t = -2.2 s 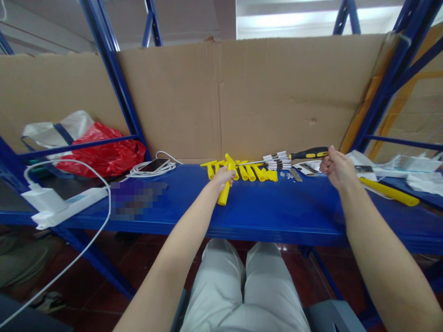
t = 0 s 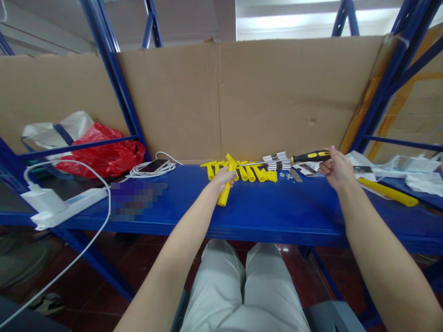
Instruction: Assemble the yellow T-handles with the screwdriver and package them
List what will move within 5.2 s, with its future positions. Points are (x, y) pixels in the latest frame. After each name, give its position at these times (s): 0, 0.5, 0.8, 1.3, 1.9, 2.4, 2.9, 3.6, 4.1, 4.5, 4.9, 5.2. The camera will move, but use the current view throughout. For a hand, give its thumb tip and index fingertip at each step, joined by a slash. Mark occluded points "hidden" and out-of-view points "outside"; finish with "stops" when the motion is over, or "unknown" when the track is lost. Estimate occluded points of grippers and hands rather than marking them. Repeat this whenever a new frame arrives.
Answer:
black and yellow screwdriver: (294, 159) (293, 155) (293, 156) (294, 158) (293, 156) (294, 158) (294, 159) (294, 159) (293, 159) (293, 163) (283, 171) (271, 182)
right hand: (326, 142)/(325, 152) (322, 145)/(330, 154) (325, 142)/(332, 156) (327, 141)/(324, 150) (327, 143)/(332, 156) (327, 141)/(328, 157) (327, 141)/(330, 159) (324, 143)/(327, 157) (322, 145)/(321, 155) (318, 147)/(323, 156) (301, 156)/(307, 163) (289, 180)/(292, 177)

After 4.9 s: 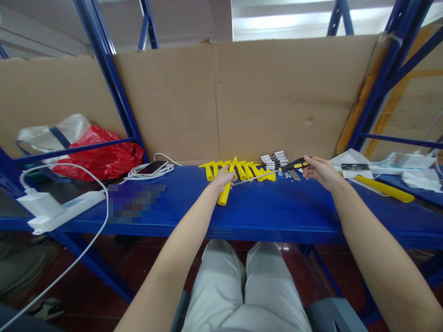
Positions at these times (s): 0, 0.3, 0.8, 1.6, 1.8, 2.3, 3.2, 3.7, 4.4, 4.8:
yellow T-handle: (228, 182) (230, 183) (235, 178) (240, 178) (241, 178) (241, 177) (243, 178) (243, 178) stops
black and yellow screwdriver: (281, 170) (269, 181) (267, 185) stops
left hand: (235, 177)/(231, 165) (235, 179)/(235, 163) (237, 179)/(241, 168) (238, 180)/(244, 170) (238, 180)/(244, 170) (239, 182)/(246, 171) (240, 182)/(246, 172) (240, 184)/(247, 173) (242, 185)/(252, 175) (243, 185)/(252, 174)
right hand: (299, 155)/(305, 162) (287, 179)/(290, 176) (283, 190)/(282, 181) (291, 177)/(289, 177) (289, 174)/(286, 176) (284, 175)/(281, 177) (281, 178)/(283, 180) (276, 168)/(275, 170) (255, 177)/(256, 178) (256, 177)/(256, 178)

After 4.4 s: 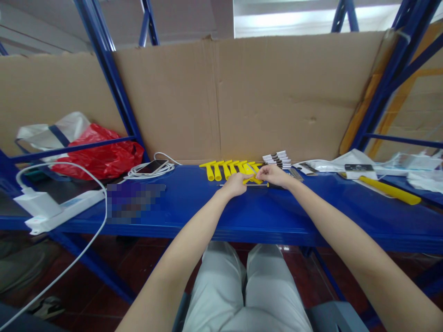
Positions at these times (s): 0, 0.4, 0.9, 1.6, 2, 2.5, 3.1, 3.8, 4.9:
left hand: (244, 185)/(253, 175) (244, 185)/(254, 175) (245, 185)/(254, 176) (246, 181)/(253, 171) (247, 184)/(255, 174) (248, 181)/(256, 170) (246, 170)/(241, 156) (247, 171)/(242, 158) (255, 178)/(253, 167)
right hand: (257, 177)/(258, 178) (257, 177)/(258, 178) (257, 178)/(258, 179) (256, 173)/(259, 171) (260, 173)/(260, 169) (260, 164)/(260, 167) (297, 181)/(294, 183) (297, 182)/(293, 184) (256, 165)/(261, 167)

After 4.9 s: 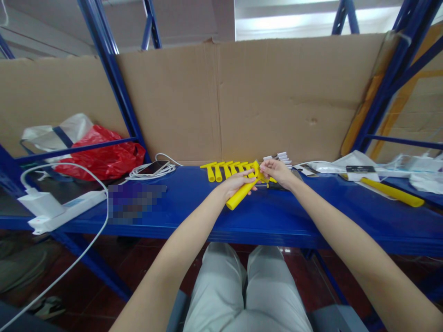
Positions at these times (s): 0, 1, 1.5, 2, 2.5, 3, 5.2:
yellow T-handle: (245, 188) (245, 188) (245, 188) (245, 187) (240, 180) stops
left hand: (255, 179)/(254, 168) (255, 179)/(255, 168) (255, 179)/(255, 168) (255, 178)/(254, 166) (244, 170)/(241, 160) (242, 170)/(239, 161) (244, 172)/(241, 163)
right hand: (257, 166)/(262, 168) (255, 167)/(260, 169) (255, 167)/(261, 168) (255, 165)/(260, 163) (282, 185)/(283, 179) (286, 192)/(284, 188) unknown

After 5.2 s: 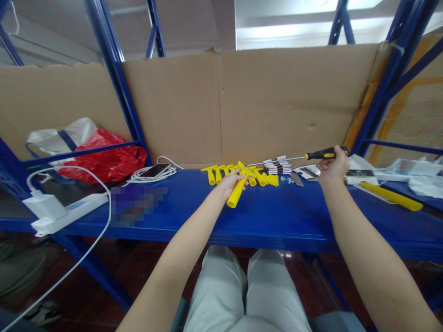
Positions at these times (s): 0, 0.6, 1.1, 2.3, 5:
black and yellow screwdriver: hidden (307, 157) (306, 156) hidden (289, 157)
left hand: (245, 176)/(241, 167) (245, 175)/(242, 166) (245, 176)/(242, 167) (241, 176)/(237, 165) (237, 171)/(229, 162)

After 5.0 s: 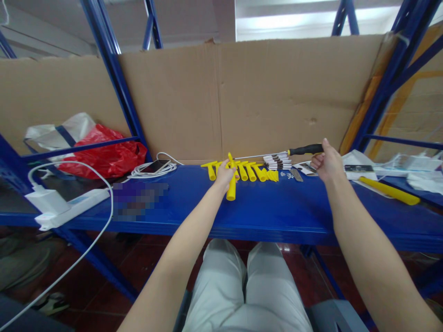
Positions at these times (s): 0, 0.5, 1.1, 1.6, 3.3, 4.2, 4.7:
right hand: (323, 134)/(323, 150) (331, 131)/(321, 141) (326, 134)/(327, 147) (328, 134)/(323, 142) (322, 136)/(319, 144) (324, 136)/(321, 145) (321, 138)/(324, 148)

